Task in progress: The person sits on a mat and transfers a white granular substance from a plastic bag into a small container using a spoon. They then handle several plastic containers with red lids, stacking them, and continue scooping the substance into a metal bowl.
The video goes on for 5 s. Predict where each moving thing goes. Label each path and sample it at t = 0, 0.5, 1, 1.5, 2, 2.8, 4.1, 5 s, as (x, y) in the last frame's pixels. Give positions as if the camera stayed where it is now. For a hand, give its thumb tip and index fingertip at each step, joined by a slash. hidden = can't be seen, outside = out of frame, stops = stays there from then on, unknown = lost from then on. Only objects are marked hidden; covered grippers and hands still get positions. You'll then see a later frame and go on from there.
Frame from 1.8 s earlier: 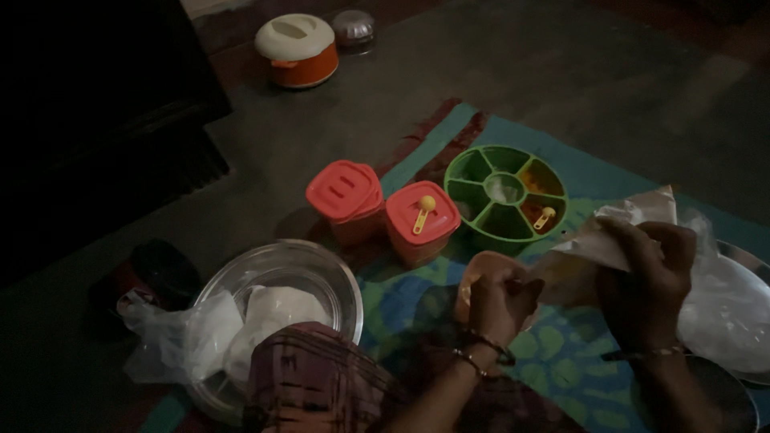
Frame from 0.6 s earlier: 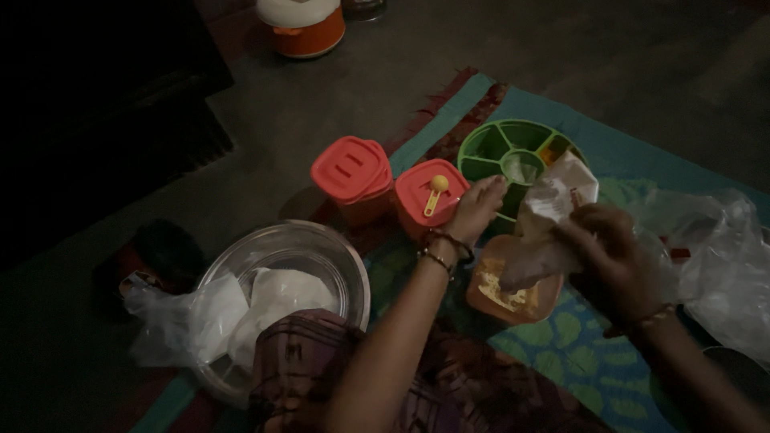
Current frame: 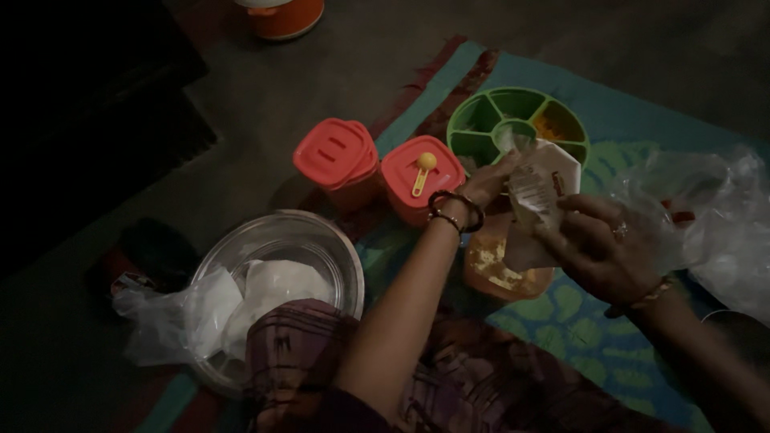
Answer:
white and yellow plastic packet: (541, 202) (567, 219) (555, 214) (570, 213) (574, 222) (573, 223) (568, 219) (535, 218)
left hand: (514, 150)/(526, 165) (506, 157)/(509, 162) (480, 161)/(487, 157) (493, 165)/(504, 163) (506, 167)/(516, 165) (511, 166)/(522, 164) (494, 168)/(502, 142) (472, 177)/(475, 166)
right hand: (553, 244)/(539, 229) (591, 258)/(575, 240) (585, 287)/(651, 216) (634, 234)/(686, 195) (639, 228)/(680, 187) (634, 225)/(645, 213) (654, 217)/(659, 212) (591, 200)/(596, 188)

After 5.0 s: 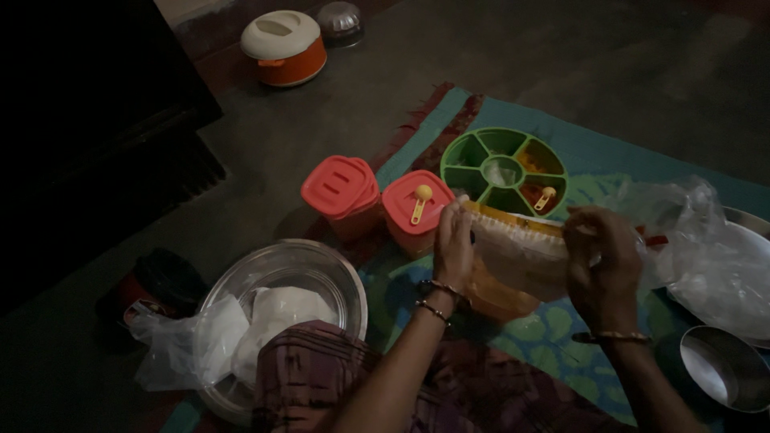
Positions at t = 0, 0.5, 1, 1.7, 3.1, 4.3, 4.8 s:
white and yellow plastic packet: (522, 248) (517, 241) (514, 235) (525, 247) (567, 227) (562, 209) (560, 208)
left hand: (462, 212)/(465, 202) (444, 216)/(448, 217) (440, 217)/(446, 217) (457, 209)/(457, 209) (487, 242)/(495, 221) (503, 249)/(491, 249) (500, 249)/(487, 251)
right hand: (570, 230)/(572, 219) (582, 237)/(607, 200) (563, 244)/(586, 206) (572, 246)/(578, 246) (596, 253)/(593, 245) (531, 260)/(532, 235) (538, 275)/(532, 250)

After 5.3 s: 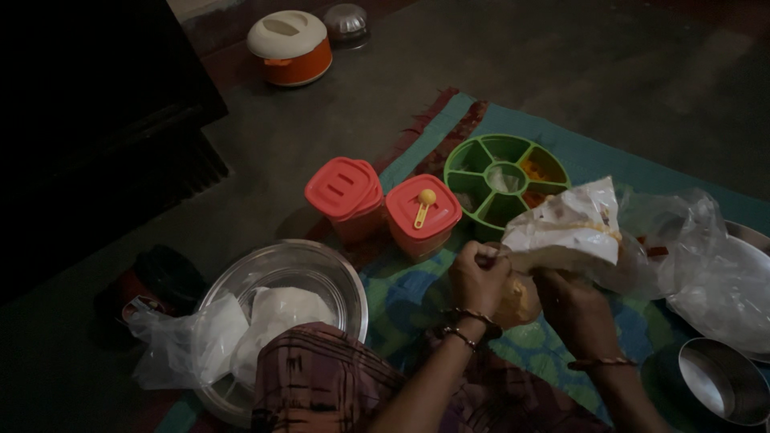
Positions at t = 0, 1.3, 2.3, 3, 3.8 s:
white and yellow plastic packet: (565, 231) (568, 261) (600, 276) (633, 324) (637, 288)
left hand: (504, 255)/(492, 259) (466, 261)/(467, 234) (530, 252)/(539, 234) (574, 288)/(571, 292) (587, 305)/(575, 288)
right hand: (540, 288)/(534, 272) (607, 275)/(604, 262) (651, 279)/(633, 272) (692, 308)/(664, 316) (703, 327)/(688, 326)

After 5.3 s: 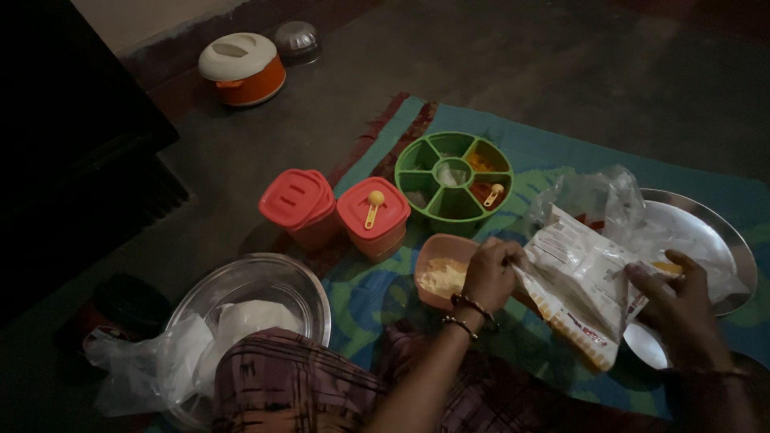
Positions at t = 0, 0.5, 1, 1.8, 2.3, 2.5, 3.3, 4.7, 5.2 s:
white and yellow plastic packet: (582, 284) (600, 303) (689, 238) (676, 226) (653, 229) (653, 229) (653, 229) hidden hidden
pink container of yellow flour: (448, 272) (448, 272) (448, 272) (447, 273) (432, 270) (427, 267) (420, 265) (450, 266) (450, 266)
left hand: (505, 264)/(519, 262) (523, 267)/(526, 264) (516, 249)/(515, 226) (420, 244)/(415, 231) (404, 258)/(401, 251) (394, 253)/(394, 254) (391, 258)/(391, 258) (369, 238)/(356, 235) (369, 240)/(353, 236)
right hand: (639, 277)/(667, 269) (672, 291)/(678, 281) (713, 272)/(724, 260) (637, 248)/(643, 235) (465, 274)/(476, 246) (463, 265)/(466, 239) (468, 264)/(464, 241) (370, 206)/(386, 198) (371, 210)/(386, 205)

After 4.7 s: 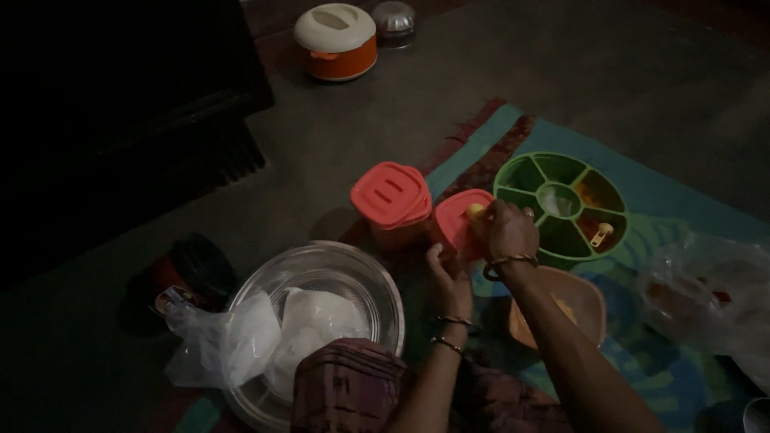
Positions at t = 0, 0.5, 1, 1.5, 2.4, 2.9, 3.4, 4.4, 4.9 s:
small yellow spoon: (476, 214) (475, 215) (470, 218) (474, 225) (467, 313) stops
left hand: (461, 252)/(443, 244) (461, 254)/(440, 245) (463, 252)/(441, 244) (457, 254)/(442, 247) (439, 250)/(437, 241) (442, 261)/(442, 243) (440, 254)/(441, 242) (441, 218)/(435, 224) (439, 219)/(436, 225)
right hand: (472, 219)/(490, 213) (471, 223)/(488, 220) (473, 224)/(482, 218) (482, 231)/(497, 238) (471, 268)/(491, 235) (457, 252)/(490, 203) (454, 256)/(483, 206) (503, 212)/(505, 218) (507, 217)/(505, 225)

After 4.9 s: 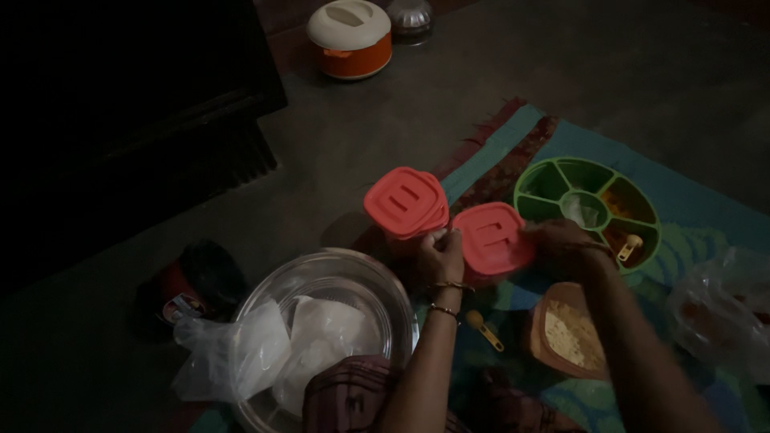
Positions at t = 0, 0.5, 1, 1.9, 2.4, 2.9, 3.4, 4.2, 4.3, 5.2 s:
pink container of yellow flour: (571, 330) (571, 330) (571, 330) (571, 330) (571, 330) (571, 330) (571, 330) (571, 330) (571, 330) (584, 339)
red square lid: (401, 200) (401, 200) (401, 200) (401, 200) (401, 200) (394, 195) (390, 196) (456, 203) (497, 222) (587, 316)
left hand: (454, 228)/(450, 233) (463, 240)/(453, 241) (462, 239)/(452, 241) (471, 258)/(465, 284) (412, 230)/(390, 239) (390, 224)/(368, 220) (389, 219)/(373, 223) (418, 224)/(406, 200) (450, 231)/(434, 206) (549, 311)/(532, 304)
right hand: (526, 228)/(524, 236) (517, 212)/(515, 227) (517, 216)/(519, 228) (519, 255)/(531, 265) (501, 226)/(517, 213) (443, 223)/(437, 186) (454, 222)/(447, 203) (525, 226)/(527, 200) (559, 230)/(557, 207) (623, 321)/(625, 315)

